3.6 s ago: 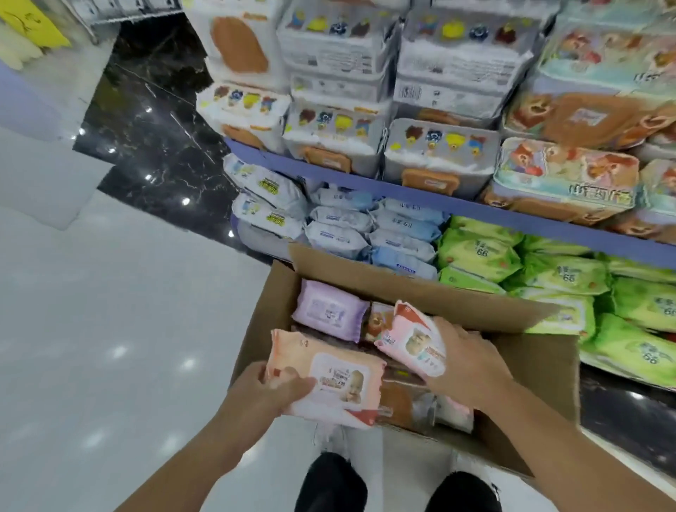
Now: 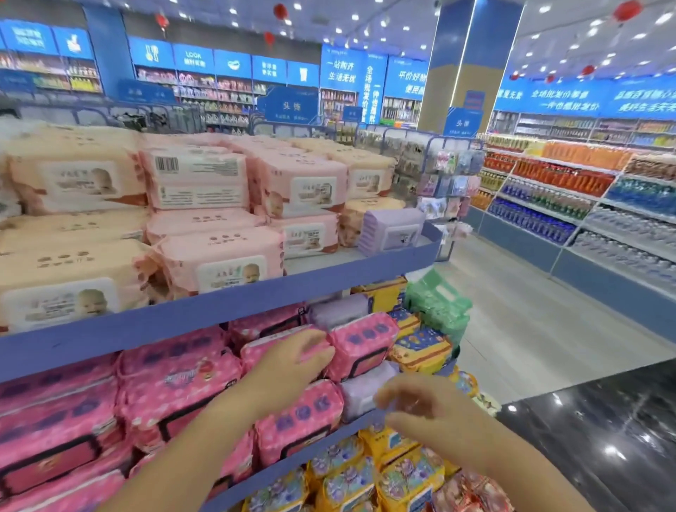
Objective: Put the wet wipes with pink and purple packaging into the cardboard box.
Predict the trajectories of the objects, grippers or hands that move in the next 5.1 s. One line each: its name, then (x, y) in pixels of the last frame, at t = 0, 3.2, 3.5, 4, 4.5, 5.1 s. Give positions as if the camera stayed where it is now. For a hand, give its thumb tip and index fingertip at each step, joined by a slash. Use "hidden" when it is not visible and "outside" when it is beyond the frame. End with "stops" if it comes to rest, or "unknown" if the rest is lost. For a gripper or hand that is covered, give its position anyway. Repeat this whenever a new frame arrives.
hot pink wipes pack with black-rimmed lid: hidden (286, 272) (22, 501) hidden hidden hidden
purple wipes pack: (392, 230) (395, 209) (305, 279) hidden hidden outside

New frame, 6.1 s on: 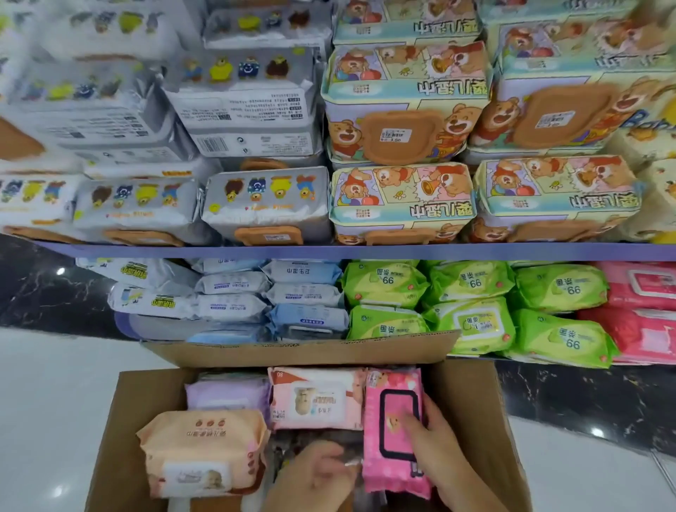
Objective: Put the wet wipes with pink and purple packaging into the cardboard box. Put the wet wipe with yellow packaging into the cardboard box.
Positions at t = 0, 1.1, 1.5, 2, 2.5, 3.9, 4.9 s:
hot pink wipes pack with black-rimmed lid: (395, 431) outside stops

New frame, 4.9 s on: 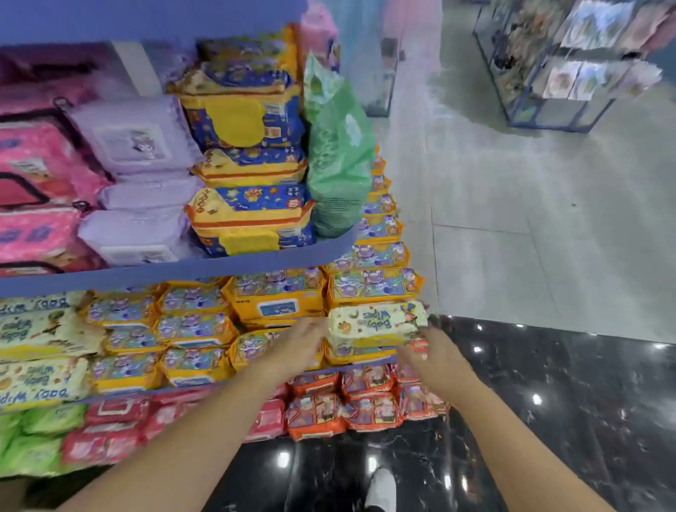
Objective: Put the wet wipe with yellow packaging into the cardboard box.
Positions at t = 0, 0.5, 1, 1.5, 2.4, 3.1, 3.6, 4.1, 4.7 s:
yellow Baby Wipes pack: (376, 324) (375, 327) (206, 328) outside hidden hidden outside outside outside
left hand: (332, 319)/(318, 318) (354, 342)/(335, 318) (124, 344)/(101, 333) unknown
right hand: (394, 343)/(413, 328) (402, 339)/(398, 306) (218, 309)/(226, 256) outside unknown

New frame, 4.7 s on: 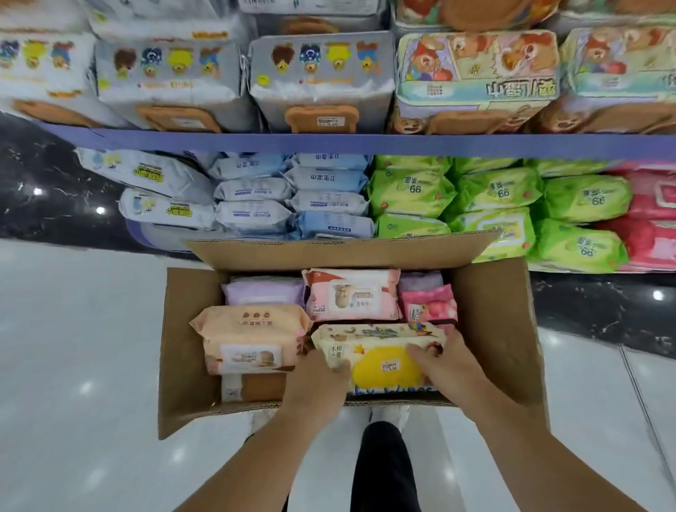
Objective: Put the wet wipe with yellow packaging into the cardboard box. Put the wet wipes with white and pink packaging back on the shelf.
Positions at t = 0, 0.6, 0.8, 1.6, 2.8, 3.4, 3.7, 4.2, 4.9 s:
peach and white wipes pack: (251, 338) (251, 338) (251, 338) (256, 336) (268, 311) (259, 327) (222, 351) (125, 317) (125, 317)
yellow Baby Wipes pack: (382, 360) (463, 340) (460, 329) (452, 327) stops
silver wipes pack with brown lid: hidden (348, 353) (348, 353) (348, 353) (357, 365) (374, 314) (341, 248) (196, 115) (232, 51)
left hand: (349, 364)/(336, 368) (449, 317)/(455, 269) (446, 315)/(447, 270) (239, 331)/(249, 343) (255, 317)/(255, 312) (262, 330)/(264, 339) (245, 273)/(251, 272) outside (78, 42)/outside
right hand: (407, 351)/(431, 335) (473, 372)/(464, 373) (465, 378)/(466, 377) (354, 334)/(373, 323) (361, 392)/(366, 344) (350, 360)/(348, 320) (257, 280)/(299, 244) (36, 27)/outside (180, 43)/(183, 19)

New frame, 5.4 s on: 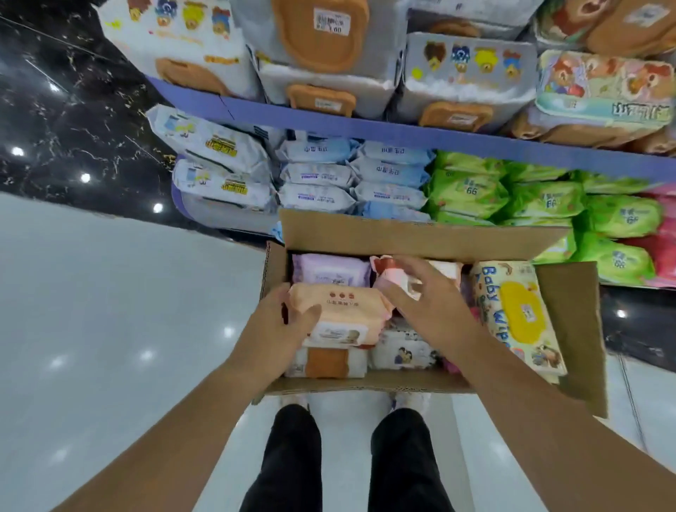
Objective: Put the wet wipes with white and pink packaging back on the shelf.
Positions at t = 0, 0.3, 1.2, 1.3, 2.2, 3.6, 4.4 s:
peach and white wipes pack: (338, 314) (340, 315) (355, 322) (349, 318) hidden hidden hidden
light pink and white wipes pack: (416, 274) (416, 274) (432, 289) (444, 297) hidden hidden hidden
left hand: (323, 314)/(312, 292) (342, 337)/(317, 313) (346, 328)/(321, 302) (336, 320)/(315, 302) unknown
right hand: (375, 288)/(390, 261) (371, 319)/(383, 322) (421, 290)/(423, 288) (429, 297)/(433, 294) unknown

